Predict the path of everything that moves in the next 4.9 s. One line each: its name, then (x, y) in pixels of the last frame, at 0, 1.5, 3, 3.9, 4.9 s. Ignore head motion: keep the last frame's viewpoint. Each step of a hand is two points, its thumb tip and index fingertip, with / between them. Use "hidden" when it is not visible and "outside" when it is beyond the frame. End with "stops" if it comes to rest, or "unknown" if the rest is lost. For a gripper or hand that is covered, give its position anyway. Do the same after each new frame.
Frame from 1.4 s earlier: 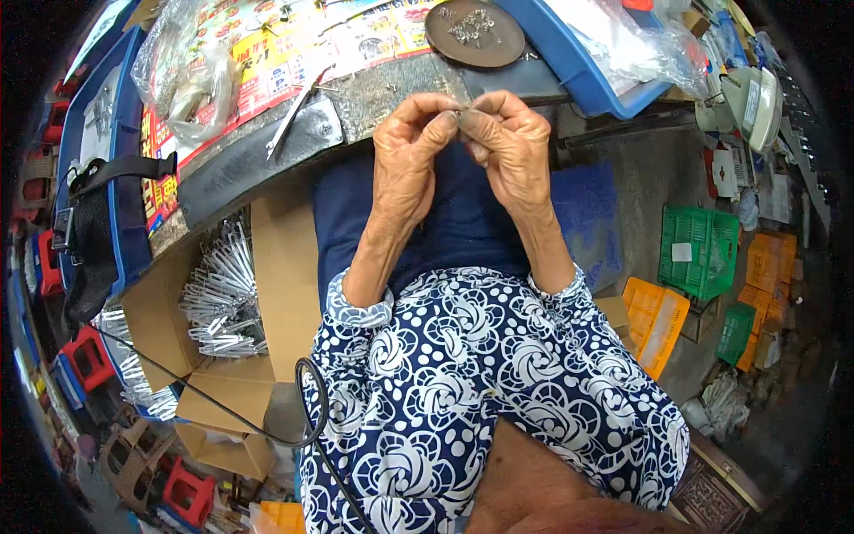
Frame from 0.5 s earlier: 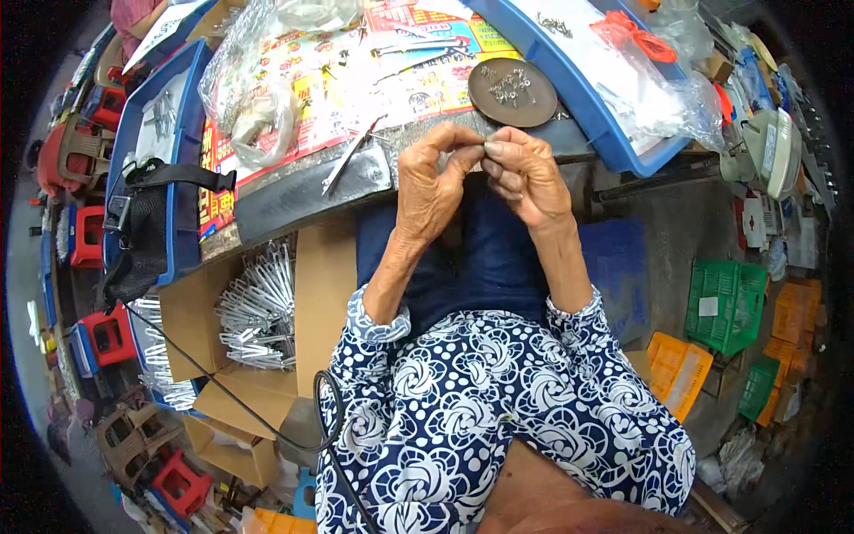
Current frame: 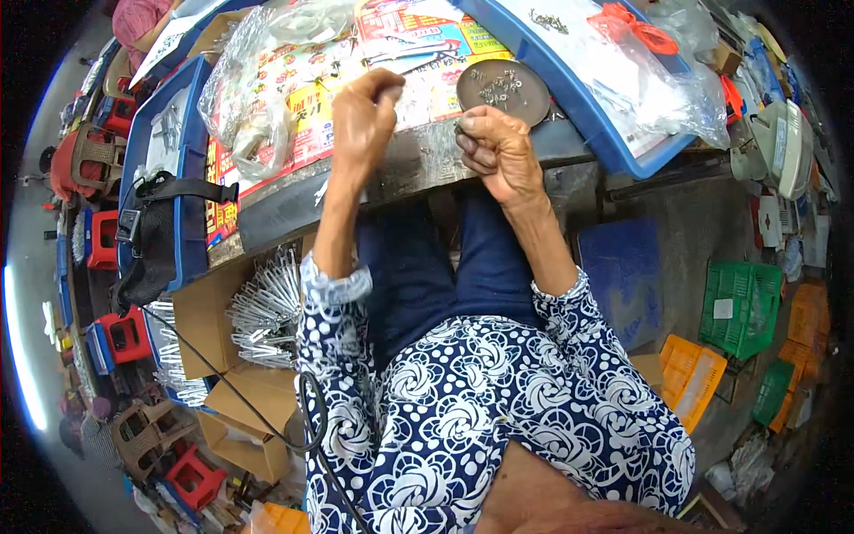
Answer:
thin threaded metal rod: (460, 117) (514, 123) (456, 176) (458, 176) hidden
silver metal compass leg: (426, 64) (364, 104) (455, 191) stops
left hand: (401, 93)/(403, 86) (325, 95)/(308, 79) (439, 175)/(449, 156) (450, 190)/(447, 176) (444, 199)/(427, 168)
right hand: (469, 122)/(465, 122) (528, 122)/(522, 120) (467, 174)/(464, 175) (468, 178)/(461, 179) (442, 184)/(444, 181)

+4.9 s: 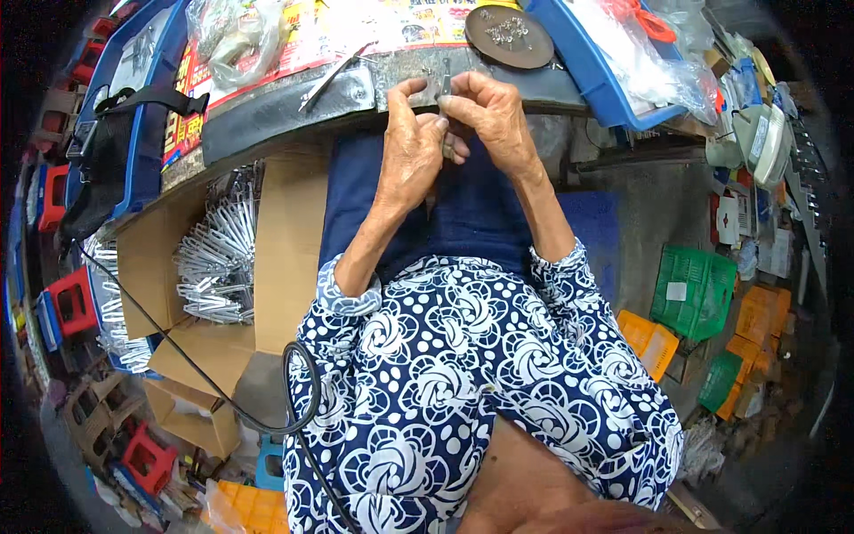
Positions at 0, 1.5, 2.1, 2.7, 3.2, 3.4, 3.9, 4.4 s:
thin threaded metal rod: hidden (410, 89) (432, 103) (424, 103) (425, 111) (434, 111) (439, 115) (447, 107)
silver metal compass leg: (444, 117) (476, 129) (469, 130) (453, 130) (449, 135) (454, 137) (439, 138) (444, 131)
silver metal compass leg: (332, 76) (422, 105) (432, 114) (425, 121) (409, 136) (419, 138) (424, 140) (433, 128)
left hand: (445, 118)/(428, 88) (427, 94)/(425, 76) (433, 107)/(432, 92) (422, 105)/(425, 98) (413, 113)/(413, 108) (424, 115)/(425, 111) (428, 115)/(430, 111) (437, 135)/(442, 137)
right hand: (446, 101)/(447, 101) (490, 95)/(466, 89) (480, 97)/(455, 91) (465, 105)/(449, 100) (453, 120)/(449, 116) (454, 120)/(451, 115) (437, 123)/(435, 120) (448, 113)/(443, 106)

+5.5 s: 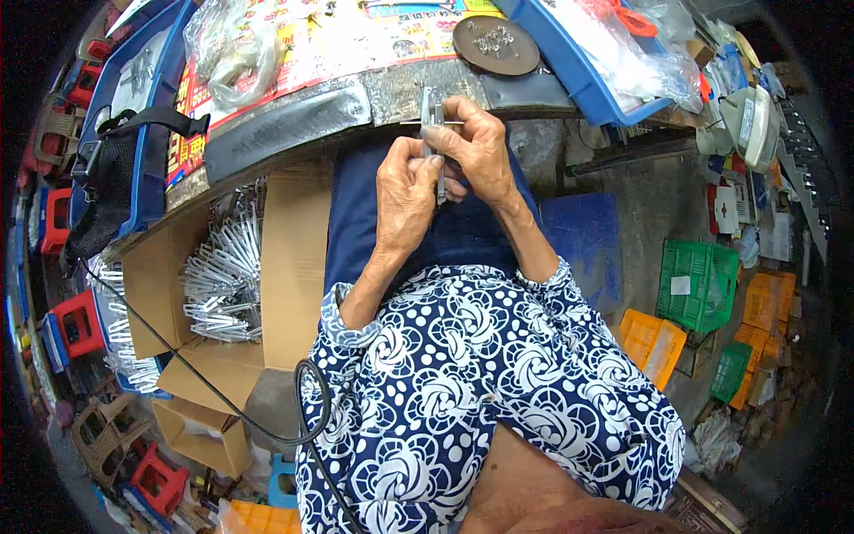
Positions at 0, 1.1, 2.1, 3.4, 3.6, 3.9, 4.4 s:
thin threaded metal rod: (435, 123) (432, 124) (424, 125) (415, 131) (418, 133) (423, 136) (427, 141)
silver metal compass leg: (439, 144) (436, 146) (433, 149) (433, 154) (435, 156) (440, 160) (439, 167)
silver metal compass leg: (427, 144) (425, 146) (422, 149) (421, 155) (424, 156) (428, 161) (430, 166)
right hand: (430, 126)/(434, 130) (427, 122)/(435, 91) (425, 133)/(433, 100) (426, 123)/(432, 142) (424, 129)/(431, 144) (433, 135)/(437, 151) (442, 130)/(446, 155)

